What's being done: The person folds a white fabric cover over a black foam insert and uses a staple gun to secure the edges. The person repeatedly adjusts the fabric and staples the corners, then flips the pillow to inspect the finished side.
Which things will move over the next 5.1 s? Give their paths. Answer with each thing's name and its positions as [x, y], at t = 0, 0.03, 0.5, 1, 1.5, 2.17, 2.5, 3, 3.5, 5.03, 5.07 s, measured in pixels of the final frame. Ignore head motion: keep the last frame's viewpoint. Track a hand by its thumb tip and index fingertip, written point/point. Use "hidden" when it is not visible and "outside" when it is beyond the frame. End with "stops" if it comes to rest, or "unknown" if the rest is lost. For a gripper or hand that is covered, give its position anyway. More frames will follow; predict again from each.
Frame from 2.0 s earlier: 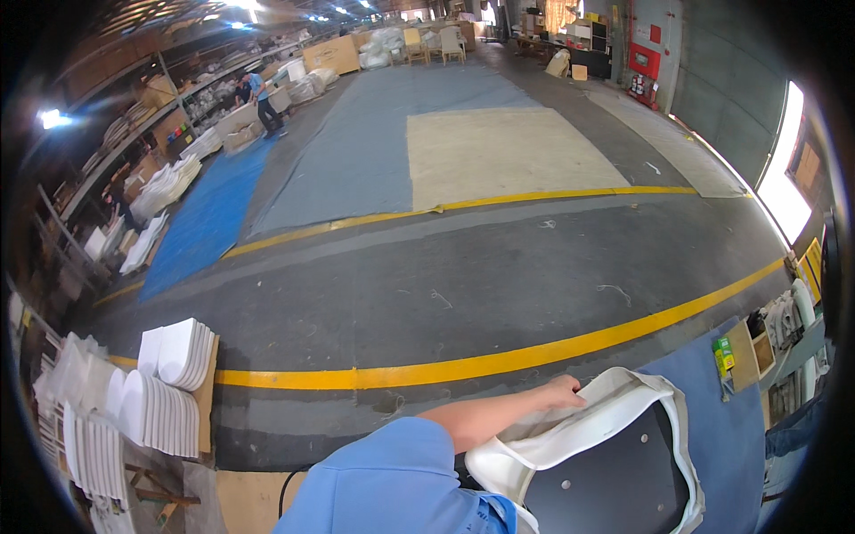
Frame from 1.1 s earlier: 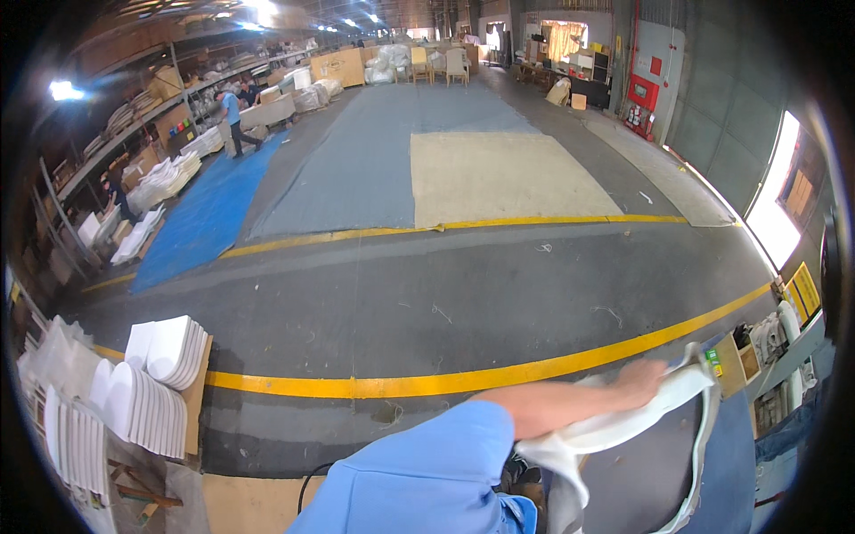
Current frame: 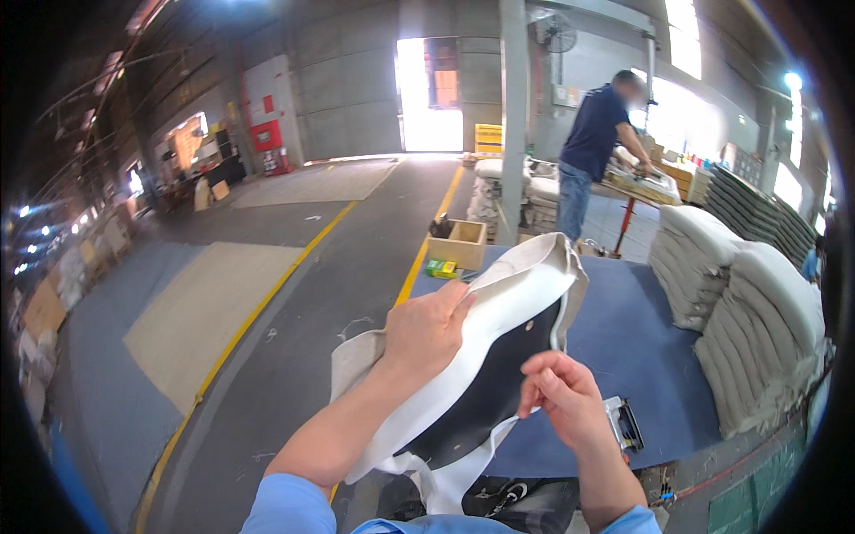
black cushion insert with white fabric cover: [470, 374] [471, 371] [535, 385] [570, 417] [561, 399] [573, 415] [563, 406] [554, 406] [536, 410] [576, 378] [576, 377]
left hand: [470, 298]/[459, 302] [472, 300]/[461, 304] [511, 348]/[505, 345] [518, 382]/[515, 378] [469, 338]/[459, 342] [528, 440]/[548, 432] [524, 451]/[555, 398] [519, 457]/[558, 382] [479, 452]/[507, 370] [632, 333]/[639, 293] [633, 323]/[636, 286]
right hand: [542, 369]/[527, 370] [543, 361]/[525, 362] [589, 271]/[547, 314] [606, 308]/[561, 329] [602, 317]/[558, 349] [632, 350]/[584, 393] [624, 357]/[585, 387] [631, 346]/[602, 376] [602, 336]/[571, 355] [469, 415]/[466, 409] [467, 414]/[464, 410]

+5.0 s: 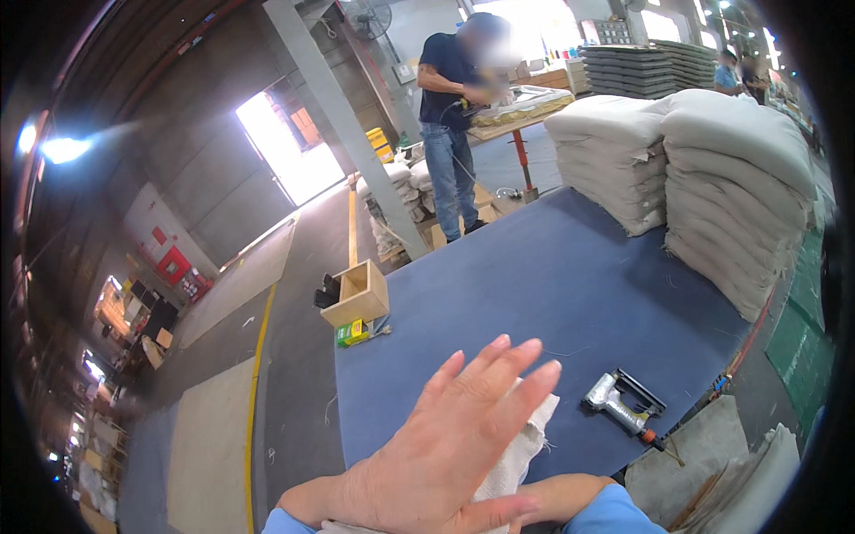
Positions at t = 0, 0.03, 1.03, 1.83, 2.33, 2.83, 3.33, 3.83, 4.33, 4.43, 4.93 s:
black cushion insert with white fabric cover: [501, 474] [500, 473] [450, 454] [461, 461] [433, 466] [400, 506] [410, 520] [420, 518] [428, 519] [428, 519] [441, 507]
left hand: [536, 441]/[525, 361] [523, 440]/[515, 347] [425, 356]/[480, 335] [438, 456]/[438, 350] [409, 486]/[397, 380] [392, 486]/[374, 391] [410, 496]/[387, 401] unknown
right hand: [419, 522]/[406, 528] [419, 520]/[405, 527] [422, 504]/[408, 515] [433, 531]/outside outside [427, 507]/[400, 470] [427, 509]/[411, 467] [424, 522]/[416, 487] [446, 509]/[425, 476] [447, 503]/[428, 468] [451, 514]/[446, 474]

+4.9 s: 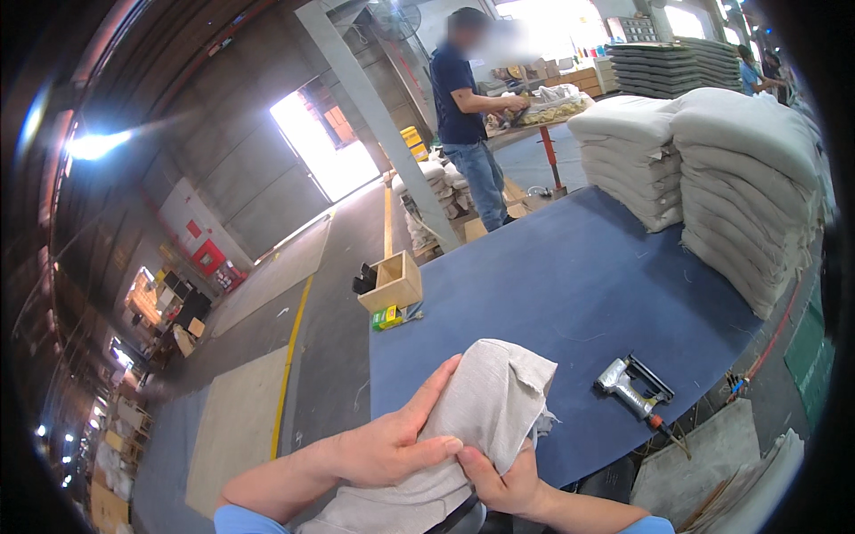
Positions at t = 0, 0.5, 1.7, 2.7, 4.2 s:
black cushion insert with white fabric cover: [454, 447] [463, 423] [406, 480] [391, 490] [357, 502]
silver pneumatic staple gun: [632, 388] [632, 388] [632, 388] [632, 388] [373, 499]
left hand: [454, 434]/[451, 353] [466, 282]/[510, 267] [399, 459]/[377, 381] [309, 504]/[294, 449] [347, 454]/[331, 391]
right hand: [463, 456]/[461, 420] [466, 458]/[474, 421] [408, 468]/[403, 461] [463, 483]/[467, 476] [401, 501]/[382, 445]

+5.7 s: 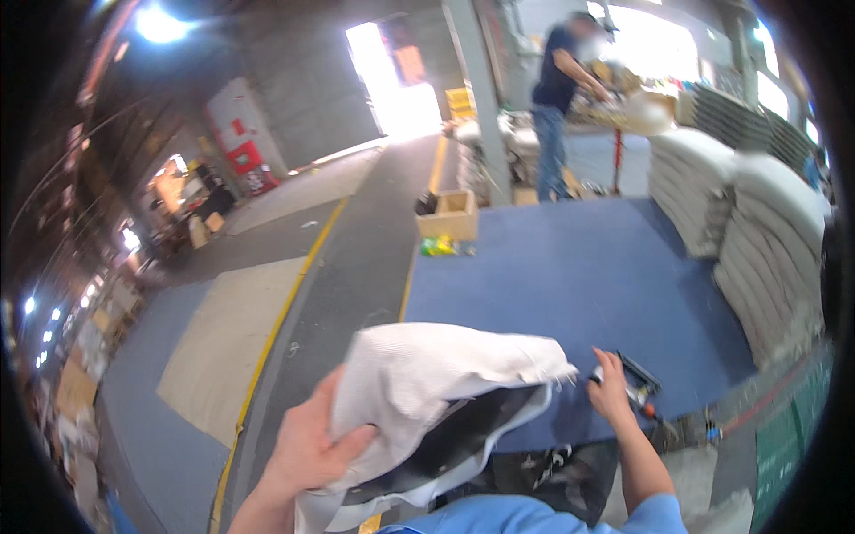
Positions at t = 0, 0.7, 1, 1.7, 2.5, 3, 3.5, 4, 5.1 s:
black cushion insert with white fabric cover: [427, 414] [356, 417] [456, 339] [453, 335] [466, 343] [432, 372] [455, 365] [450, 388] [533, 431]
left hand: [371, 433]/[348, 367] [269, 457]/[237, 390] [354, 478]/[279, 427] [539, 409]/[537, 342] [535, 366]/[487, 296] [536, 363]/[484, 320] [468, 287]/[463, 290] [473, 316]/[458, 339] [568, 393]/[562, 362]
right hand: [593, 385]/[600, 348] [511, 388]/[504, 365] [551, 241]/[540, 231] [549, 291]/[547, 279] [654, 346]/[644, 317] [620, 305]/[604, 289] [663, 314]/[656, 304] [563, 293]/[528, 247] [515, 475]/[544, 461]

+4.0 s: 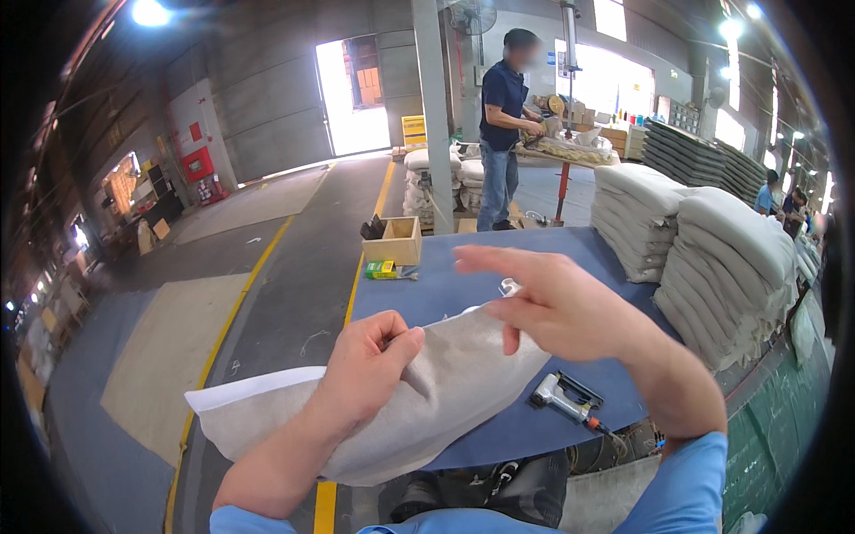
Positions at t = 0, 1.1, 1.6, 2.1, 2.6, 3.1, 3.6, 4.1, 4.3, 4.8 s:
black cushion insert with white fabric cover: [401, 400] [481, 436] [538, 421] [531, 395] [504, 400] [505, 405] [499, 405] [512, 412] [523, 401] [539, 406]
left hand: [420, 335]/[406, 356] [510, 401]/[503, 376] [547, 413]/[548, 369] [539, 391]/[537, 350] [478, 354]/[503, 368] [513, 416]/[487, 421] [495, 398]/[487, 405] [498, 391]/[510, 382] [496, 392]/[509, 384] [490, 413]/[503, 410]
right hand: [501, 312]/[470, 273] [470, 474]/[495, 460] [484, 499]/[504, 481] [428, 472]/[430, 455] [375, 455]/[380, 445] [371, 455]/[377, 446] [368, 450]/[370, 435] [610, 429]/[641, 366] [542, 464]/[621, 372] [465, 462]/[461, 390]

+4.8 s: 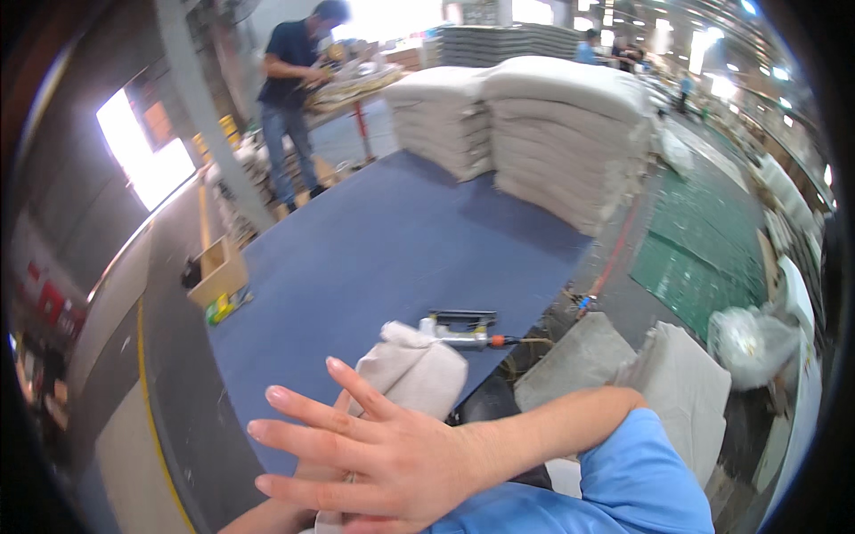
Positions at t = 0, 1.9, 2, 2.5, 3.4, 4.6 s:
black cushion insert with white fabric cover: [394, 407] [307, 434] [315, 425] [326, 401] [325, 400] [319, 417]
left hand: [356, 432]/[373, 413] [354, 375]/[350, 386] [364, 378]/[359, 391] stops
right hand: outside/[272, 470] [375, 352]/[352, 371] [390, 339]/[381, 346] [399, 317]/[380, 311] [395, 341]/[392, 333] [447, 350]/[441, 336]

